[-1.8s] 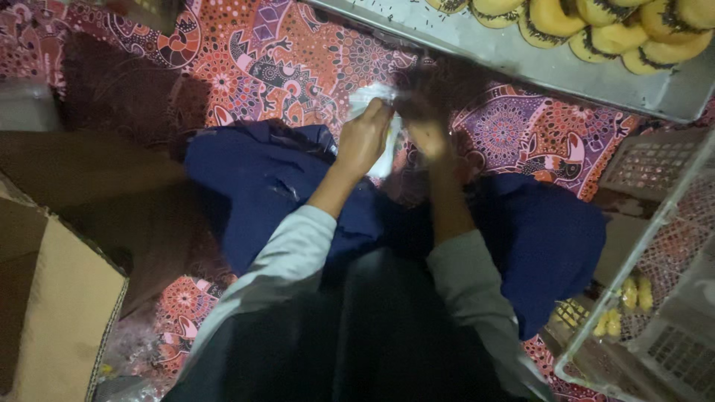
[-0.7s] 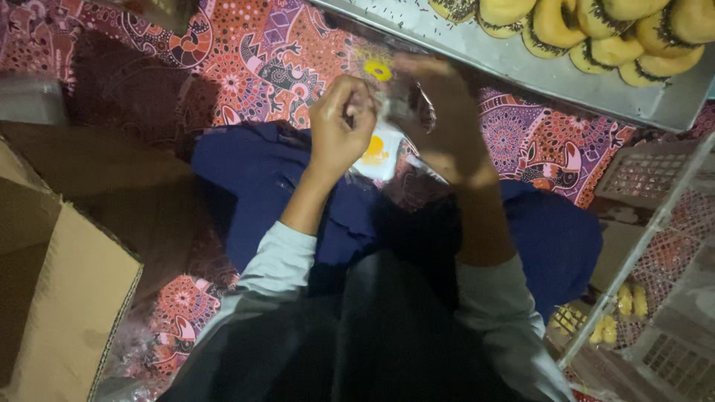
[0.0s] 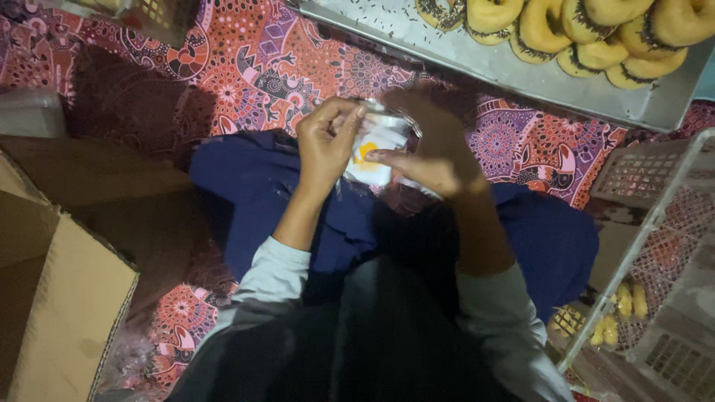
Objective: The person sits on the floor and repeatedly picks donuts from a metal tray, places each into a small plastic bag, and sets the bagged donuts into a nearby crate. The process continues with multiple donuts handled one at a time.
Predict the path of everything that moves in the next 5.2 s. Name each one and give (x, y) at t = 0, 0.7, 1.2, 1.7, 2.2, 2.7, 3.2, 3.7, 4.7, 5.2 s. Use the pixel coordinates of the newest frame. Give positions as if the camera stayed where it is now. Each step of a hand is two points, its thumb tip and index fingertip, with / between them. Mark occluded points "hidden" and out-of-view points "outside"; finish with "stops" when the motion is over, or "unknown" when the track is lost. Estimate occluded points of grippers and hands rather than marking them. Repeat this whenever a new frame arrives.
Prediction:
clear plastic bag with yellow logo: (385, 128) (385, 131) (388, 124) (393, 113) (359, 94) (332, 77) (329, 86) (291, 136) (252, 212) (273, 206)
chocolate sprinkle donut: (494, 13) (494, 13) (494, 13) (494, 13) outside (403, 113) (334, 98) (288, 151) (243, 235) (266, 219)
left hand: (361, 106)/(360, 110) (364, 112)/(362, 110) (374, 140)/(376, 112) (355, 112)/(358, 98) (323, 69)/(309, 59) (276, 66)/(304, 53) (373, 141)/(302, 117) (334, 191)/(321, 164) (227, 211)/(226, 196) (246, 194)/(255, 193)
right hand: (379, 147)/(386, 100) (384, 150)/(387, 110) (407, 140)/(397, 115) (398, 137)/(384, 109) (439, 43)/(459, 33) (391, 137)/(412, 81) (348, 117)/(365, 69) (325, 159)/(320, 120) (293, 199)/(286, 174) (291, 175)/(282, 174)

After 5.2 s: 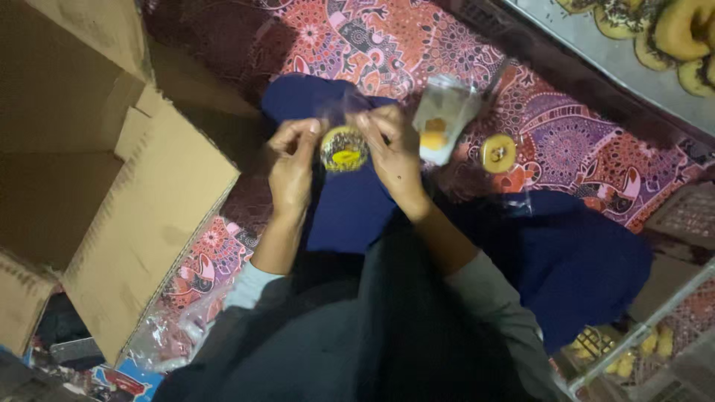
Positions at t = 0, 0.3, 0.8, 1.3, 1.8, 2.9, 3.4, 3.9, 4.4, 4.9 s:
clear plastic bag with yellow logo: (344, 143) (344, 131) (504, 144) hidden hidden (507, 159) stops
chocolate sprinkle donut: (344, 150) (345, 130) (507, 144) hidden hidden (510, 159) stops
clear plastic bag with yellow logo: hidden hidden (451, 103) (474, 90) (495, 29) (456, 35) (362, 144) (357, 161) (353, 160) (348, 129)
chocolate sprinkle donut: (575, 3) (575, 3) (575, 3) (575, 3) (575, 3) (466, 36) (365, 148) (359, 160) (354, 170) (355, 135)
left hand: (318, 124)/(325, 126) (312, 131)/(312, 140) (445, 93)/(455, 78) (468, 84)/(473, 37) (474, 73)/(462, 24) (416, 8)/outside (348, 127)/(352, 120) (346, 145)/(352, 136) (309, 136)/(302, 120) (320, 138)/(322, 147)
right hand: (368, 118)/(358, 115) (364, 127)/(373, 139) (527, 134)/(539, 130) (480, 97)/(483, 86) (473, 103)/(486, 68) (443, 67)/(514, 17) (382, 137)/(382, 126) (365, 132)/(354, 110) (360, 154)/(348, 137) (382, 131)/(380, 138)

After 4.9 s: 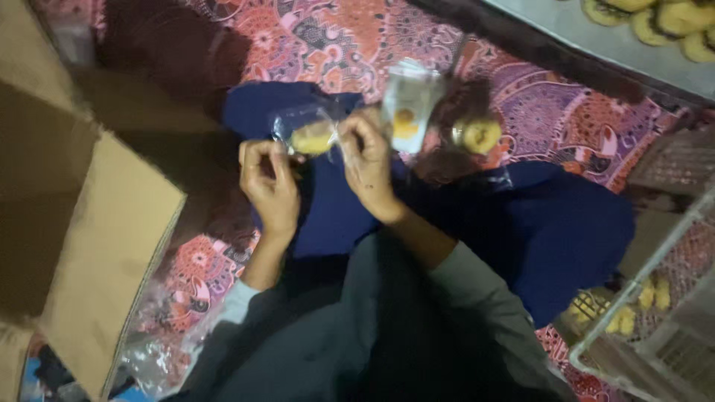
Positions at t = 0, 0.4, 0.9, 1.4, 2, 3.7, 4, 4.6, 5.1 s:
clear plastic bag with yellow logo: (478, 135) (476, 135) (474, 135) outside hidden hidden hidden hidden hidden
chocolate sprinkle donut: (480, 135) (477, 135) (475, 135) outside hidden hidden hidden hidden hidden
donut in a clear wrapper: (460, 134) (469, 135) (477, 135) outside hidden hidden hidden hidden hidden
clear plastic bag with yellow logo: (307, 132) (456, 123) (473, 135) outside hidden hidden hidden hidden hidden
chocolate sprinkle donut: (312, 137) (464, 118) (481, 133) outside hidden hidden hidden hidden hidden
clear plastic bag with yellow logo: hidden hidden hidden hidden (439, 71) (431, 17) (453, 21) (325, 153) (323, 172)
chocolate sprinkle donut: hidden hidden hidden hidden hidden (513, 59) (458, 23) (325, 163) (319, 179)
left hand: (279, 146)/(283, 155) (429, 136)/(428, 131) (461, 127)/(449, 121) (455, 105)/(457, 86) (441, 85)/(440, 76) outside outside (303, 137)/(312, 131) (309, 158)/(313, 146)
right hand: (344, 129)/(343, 136) (468, 129)/(474, 112) (481, 115)/(495, 106) (700, 227)/outside (678, 169)/outside (503, 80)/(531, 37) (447, 53)/(491, 15) (343, 148)/(345, 138) (323, 143)/(316, 125)

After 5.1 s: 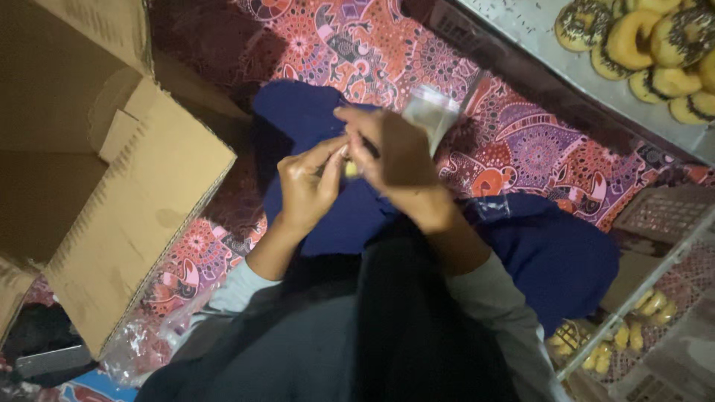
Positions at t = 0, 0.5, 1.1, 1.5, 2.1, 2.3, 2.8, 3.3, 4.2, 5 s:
clear plastic bag with yellow logo: (351, 165) (333, 163) (335, 147) (458, 134) hidden hidden hidden (488, 143) stops
chocolate sprinkle donut: (351, 169) (333, 172) (334, 148) (460, 142) hidden hidden hidden (488, 143) stops
clear plastic bag with yellow logo: hidden hidden hidden (436, 109) (462, 99) (479, 85) (525, 78) (485, 62) (471, 79) (346, 6)
chocolate sprinkle donut: (681, 38) (681, 38) hidden hidden hidden hidden hidden (684, 28) (469, 49) outside
left hand: (340, 149)/(346, 139) (299, 131)/(298, 115) (307, 144)/(307, 155) (433, 123)/(434, 108) (455, 103)/(464, 58) (450, 77)/(457, 39) (455, 140)/(457, 111) (452, 12)/(459, 13) (444, 27)/(474, 16) outside
right hand: (358, 137)/(355, 120) (346, 157)/(335, 146) (357, 139)/(363, 150) (473, 121)/(477, 115) (468, 107)/(469, 99) (491, 111)/(515, 96) (505, 117)/(511, 85) (651, 29)/outside (466, 72)/(509, 32) (453, 62)/(456, 42)

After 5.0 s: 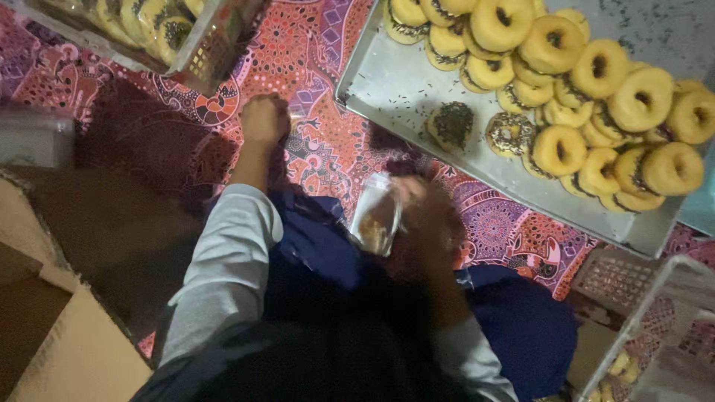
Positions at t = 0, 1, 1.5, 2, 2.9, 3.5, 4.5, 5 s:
clear plastic bag with yellow logo: (288, 119) (385, 239) (399, 244) (382, 212) (359, 214) (294, 316) (276, 305) (276, 309)
chocolate sprinkle donut: (450, 125) (450, 125) (450, 125) (450, 125) (366, 213) (296, 311) (270, 304) (277, 313)
left hand: (284, 113)/(284, 110) (370, 244)/(371, 234) (387, 268)/(392, 264) (357, 209)/(372, 191) (294, 173)/(345, 145) (270, 317)/(280, 308) (250, 334)/(239, 308) (247, 295)/(252, 294)
right hand: (396, 189)/(396, 171) (399, 243)/(396, 230) (396, 267)/(394, 242) (384, 243)/(386, 217) (374, 257)/(416, 219) (302, 328)/(307, 305) (285, 310)/(279, 281) (289, 291)/(284, 282)

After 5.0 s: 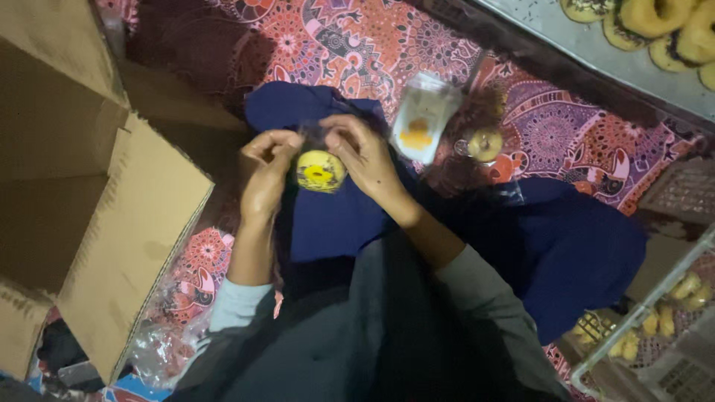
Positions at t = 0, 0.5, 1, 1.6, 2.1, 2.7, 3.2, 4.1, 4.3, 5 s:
clear plastic bag with yellow logo: (484, 144) (484, 144) (484, 144) (501, 146) (495, 148) (488, 147) hidden hidden hidden hidden
chocolate sprinkle donut: (484, 144) (484, 144) (484, 144) (501, 146) (495, 148) (489, 147) hidden hidden hidden hidden
clear plastic bag with yellow logo: (320, 163) (309, 129) (445, 143) (541, 152) (547, 154) (555, 153) (548, 151) (530, 145) (530, 145) hidden
chocolate sprinkle donut: (320, 171) (309, 133) (446, 143) (541, 152) (547, 154) (557, 153) (550, 151) (530, 145) (530, 145) hidden
clear plastic bag with yellow logo: hidden hidden hidden hidden hidden hidden (495, 108) (495, 93) (521, 107) (507, 81)
left hand: (294, 142)/(298, 146) (268, 148)/(273, 153) (416, 152)/(415, 148) (484, 145)/(497, 129) (486, 148)/(501, 128) (492, 134)/(493, 133) (486, 102)/(485, 98) (496, 97)/(499, 68) (499, 105)/(508, 82) (477, 70)/(485, 62)
right hand: (334, 142)/(328, 138) (344, 129)/(341, 133) (452, 131)/(465, 113) (567, 150)/(583, 141) (581, 148)/(575, 127) (608, 150)/(593, 130) (502, 117)/(517, 101) (542, 87)/(540, 88) (555, 87)/(584, 52) (538, 98)/(544, 76)

